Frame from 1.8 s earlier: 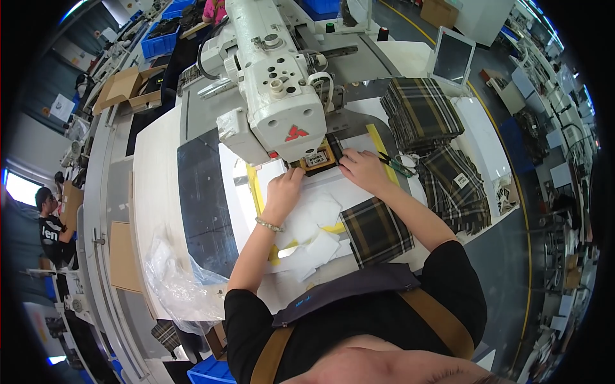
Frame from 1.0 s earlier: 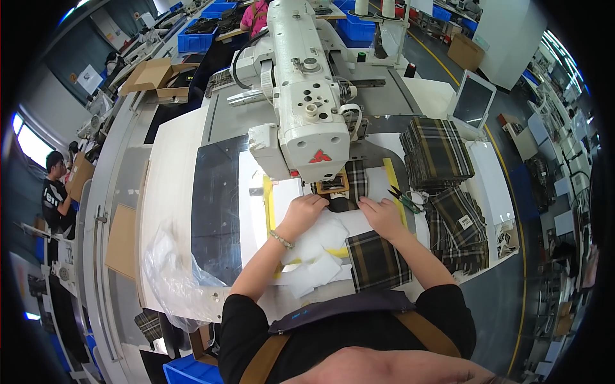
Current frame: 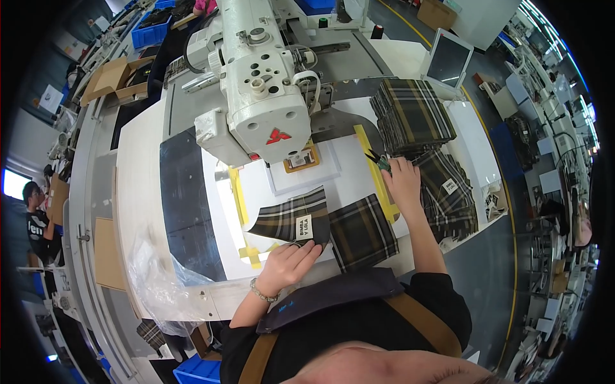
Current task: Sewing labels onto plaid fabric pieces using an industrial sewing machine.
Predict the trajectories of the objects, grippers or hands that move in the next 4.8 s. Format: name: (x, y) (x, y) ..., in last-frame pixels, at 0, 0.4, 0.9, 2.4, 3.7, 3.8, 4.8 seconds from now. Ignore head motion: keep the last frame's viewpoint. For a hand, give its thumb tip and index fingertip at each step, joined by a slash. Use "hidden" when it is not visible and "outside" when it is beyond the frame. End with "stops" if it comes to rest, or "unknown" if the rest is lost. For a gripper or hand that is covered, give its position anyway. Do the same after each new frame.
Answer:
plaid fabric piece with label: (293, 219) (287, 221) (289, 223) (286, 224) (262, 217) (257, 215) (266, 212)
green and black thread snips: (381, 163) (383, 163) (351, 176) (304, 190) (343, 181) stops
left hand: (307, 255)/(317, 245) (305, 256)/(311, 247) (306, 256)/(313, 245) (302, 259)/(310, 246) (282, 282)/(271, 271) (278, 277)/(268, 270) (263, 271)/(262, 267)
right hand: (384, 174)/(390, 160) (391, 170)/(388, 156) (357, 173)/(348, 179) (314, 185)/(299, 186) (308, 192)/(283, 210) (306, 197)/(284, 209) (330, 201)/(298, 211)

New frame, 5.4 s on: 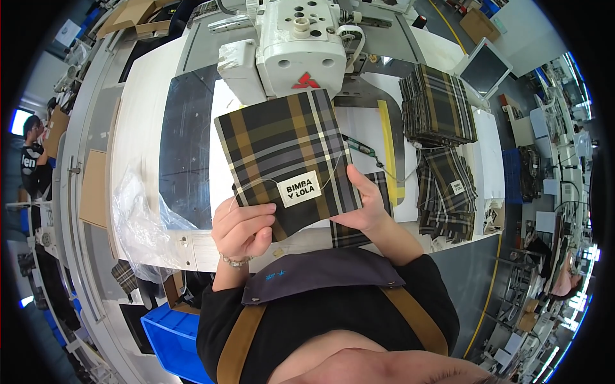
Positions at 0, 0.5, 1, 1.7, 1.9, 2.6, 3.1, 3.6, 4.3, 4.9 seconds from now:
plaid fabric piece with label: (286, 161) (297, 154) (303, 150) (304, 150) (302, 152) (304, 176) (290, 181) (257, 181) (305, 171) (448, 181)
left hand: (271, 221)/(269, 217) (286, 206)/(282, 204) (297, 202)/(299, 199) (285, 198)/(300, 201) (286, 203)/(303, 209) (286, 220)/(303, 222) (275, 221)/(287, 224) (250, 215)/(258, 219) (236, 212)/(246, 209) (348, 195)/(356, 194)
right hand: (353, 166)/(319, 164) (376, 215)/(305, 184) (328, 185)/(314, 170) (331, 195)/(316, 180) (333, 198)/(313, 188) (337, 215)/(314, 201) (321, 219)/(302, 205) (295, 207)/(273, 194) (321, 191)/(314, 177) (454, 212)/(453, 202)

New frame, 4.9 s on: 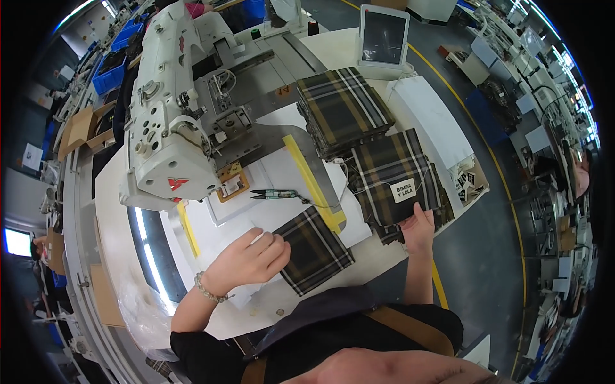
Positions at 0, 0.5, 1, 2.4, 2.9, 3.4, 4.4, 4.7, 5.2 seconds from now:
green and black thread snips: (276, 194) (276, 194) (276, 194) (346, 177) (332, 185) stops
small white backing sheet: hidden hidden hidden hidden hidden (247, 237) (245, 233) (244, 232) (242, 224)
left hand: (274, 249)/(280, 246) (324, 271)/(331, 257) (324, 280)/(335, 269) (287, 263)/(292, 253) (305, 272)/(312, 262) (300, 257)/(304, 250) (250, 243)/(241, 231) (248, 242)/(241, 236) (249, 232)/(240, 216)
right hand: (417, 203)/(412, 193) (456, 214)/(456, 197) (315, 233)/(307, 223) (351, 178)/(347, 168) (329, 202)/(325, 197) (320, 224)/(312, 217) (314, 222)/(307, 218) (315, 222)/(307, 217) (258, 228)/(253, 216)

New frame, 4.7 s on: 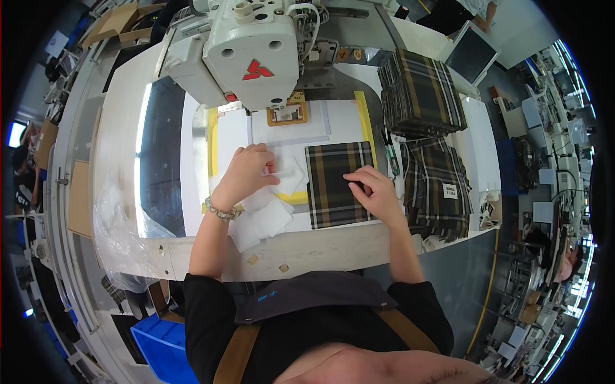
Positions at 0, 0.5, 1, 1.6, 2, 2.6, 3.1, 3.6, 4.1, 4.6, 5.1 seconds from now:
small white backing sheet: (273, 169) (290, 156) (289, 136) (290, 133) (287, 130) (287, 126) (287, 123) stops
left hand: (272, 182)/(268, 172) (295, 167)/(292, 146) (277, 138)/(273, 132) (282, 140)/(282, 139) (281, 150)/(285, 146) stops
right hand: (353, 185)/(348, 177) (306, 167)/(305, 152) (297, 141)/(303, 138) (300, 140)/(300, 134) (303, 146)/(301, 141) (297, 152)/(295, 143) (298, 152)/(296, 140) stops

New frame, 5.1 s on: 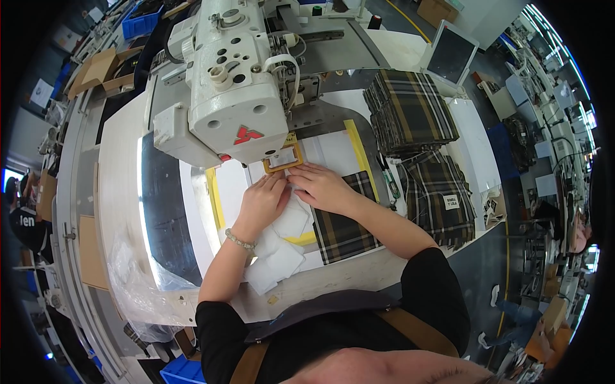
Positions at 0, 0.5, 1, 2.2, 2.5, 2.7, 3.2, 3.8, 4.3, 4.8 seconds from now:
left hand: (286, 190)/(283, 184) (286, 191)/(283, 184) (295, 188)/(290, 165) (337, 248)/(346, 207) (354, 256)/(369, 228) (355, 249)/(365, 226) (362, 255)/(370, 229) (362, 255)/(368, 238) (363, 253)/(361, 244) (362, 252)/(361, 245)
right hand: (297, 193)/(291, 179) (298, 193)/(293, 180) (297, 193)/(290, 177) (360, 218)/(351, 203) (384, 204)/(381, 191) (396, 205)/(395, 196) (401, 253)/(392, 248) (396, 244)/(389, 242) (388, 241)/(380, 235) (387, 240)/(380, 240)

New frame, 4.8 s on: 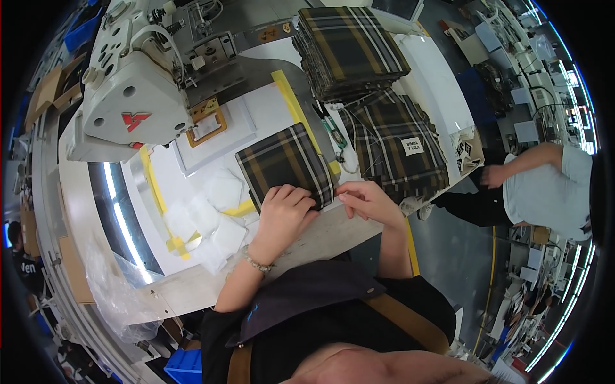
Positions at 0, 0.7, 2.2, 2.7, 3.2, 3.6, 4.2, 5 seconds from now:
unlabeled plaid fabric piece: (284, 170) (284, 168) (279, 141) (268, 112) (243, 110) (218, 121) (216, 131) (215, 131)
left hand: (314, 214)/(311, 207) (299, 199)/(297, 198) (242, 180)/(250, 170) (228, 157)/(237, 145) (213, 156)/(219, 143) (196, 161)/(199, 150) (196, 170)/(199, 163) (195, 169)/(197, 162)
right hand: (341, 197)/(335, 197) (337, 184)/(346, 149) (317, 179)/(306, 167) (303, 145)/(292, 132) (284, 134)/(271, 122) (262, 131)/(247, 122) (262, 136)/(249, 132) (259, 136)/(247, 133)

